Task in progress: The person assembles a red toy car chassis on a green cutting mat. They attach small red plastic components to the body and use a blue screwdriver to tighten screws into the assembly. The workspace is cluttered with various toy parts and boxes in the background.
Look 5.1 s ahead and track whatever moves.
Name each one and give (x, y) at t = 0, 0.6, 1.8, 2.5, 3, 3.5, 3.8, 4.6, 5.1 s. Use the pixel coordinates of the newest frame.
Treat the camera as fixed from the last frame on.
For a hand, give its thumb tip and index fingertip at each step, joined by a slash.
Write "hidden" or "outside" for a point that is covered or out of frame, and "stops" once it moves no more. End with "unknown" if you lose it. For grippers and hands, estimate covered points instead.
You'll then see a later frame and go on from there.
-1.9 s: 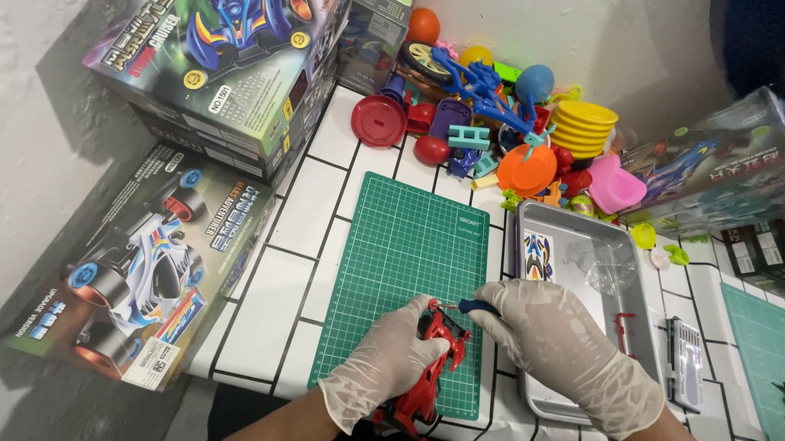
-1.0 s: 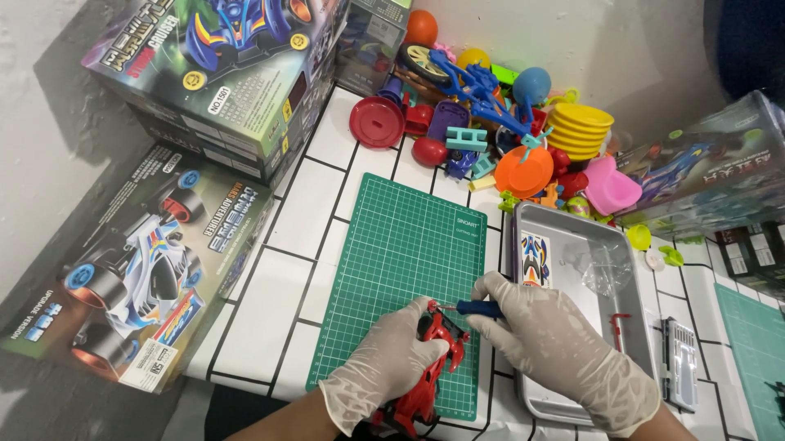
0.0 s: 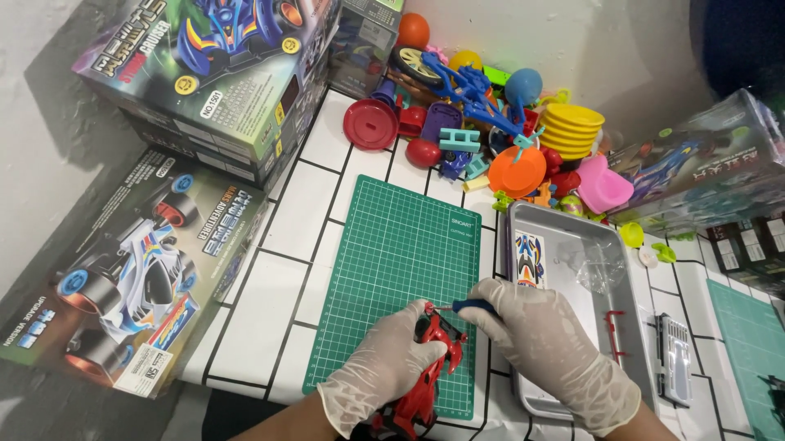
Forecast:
red toy car chassis: (421, 375) (420, 375) (424, 377) (426, 377) (427, 378) (427, 377) (428, 380) (427, 379) (433, 350)
blue screwdriver: (466, 306) (466, 309) (469, 310) (471, 307) (469, 307) (469, 307) (470, 308) (473, 304) (525, 281)
left hand: (443, 345)/(420, 298) (442, 344)/(420, 300) (446, 348)/(425, 307) (448, 347)/(427, 301) (447, 346)/(424, 300) (447, 347)/(434, 311) (448, 347)/(445, 330) (448, 348)/(427, 302) (452, 317)/(443, 291)
right hand: (463, 314)/(475, 303) (465, 318)/(470, 304) (462, 319)/(480, 304) (470, 317)/(478, 308) (462, 315)/(478, 307) (463, 315)/(486, 309) (468, 320)/(477, 304) (455, 306)/(484, 309) (544, 283)/(528, 288)

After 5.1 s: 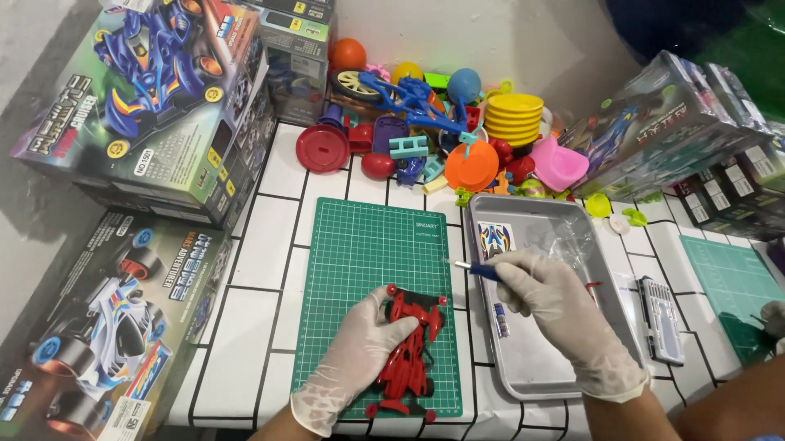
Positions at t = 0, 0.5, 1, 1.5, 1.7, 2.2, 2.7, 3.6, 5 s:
red toy car chassis: (406, 353) (399, 285) (400, 288) (367, 264) (370, 267) (393, 287) (399, 285) stops
blue screwdriver: (481, 269) (493, 280) (458, 291) (446, 304) (431, 300) hidden hidden hidden hidden
small red plastic roller: (429, 416) (445, 333) (447, 337) (423, 283) (427, 286) hidden hidden hidden hidden
left hand: (417, 317)/(409, 294) (399, 252)/(399, 244) (406, 265)/(404, 244) (354, 242)/(361, 224) (353, 243)/(368, 231) (387, 263)/(394, 246) (392, 266)/(396, 248) (401, 270)/(402, 250) (407, 273)/(407, 252)
right hand: (498, 269)/(486, 276) (472, 278)/(458, 302) (418, 308)/(444, 310) (435, 310)/(434, 304) (424, 308)/(428, 294) (419, 324)/(410, 300) (440, 316)/(421, 305) (434, 327)/(414, 321) (434, 331)/(418, 320)

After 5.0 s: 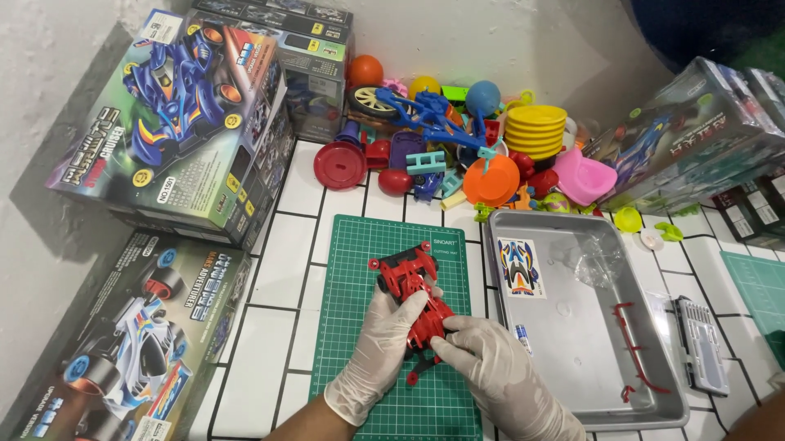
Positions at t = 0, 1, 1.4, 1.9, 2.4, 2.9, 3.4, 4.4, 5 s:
red toy car chassis: (418, 306) (413, 302) (417, 300) (400, 306) (398, 309) (402, 305) (401, 310) (387, 302) (411, 311)
small red plastic roller: hidden (453, 366) (453, 366) (449, 363) (458, 358) (455, 345) (449, 350) (443, 323) (470, 321)
left hand: (422, 291)/(423, 269) (411, 276)/(425, 272) (419, 281)/(429, 273) (399, 286)/(412, 274) (403, 294)/(409, 273) (407, 292)/(414, 278) (407, 294)/(413, 277) (390, 287)/(384, 264) (415, 297)/(408, 277)
right hand: (451, 350)/(434, 339) (442, 335)/(436, 310) (448, 330)/(435, 307) (447, 363)/(453, 355) (461, 368)/(464, 365) (451, 359)/(453, 337) (445, 359)/(446, 339) (573, 360)/(566, 348) (522, 396)/(528, 397)

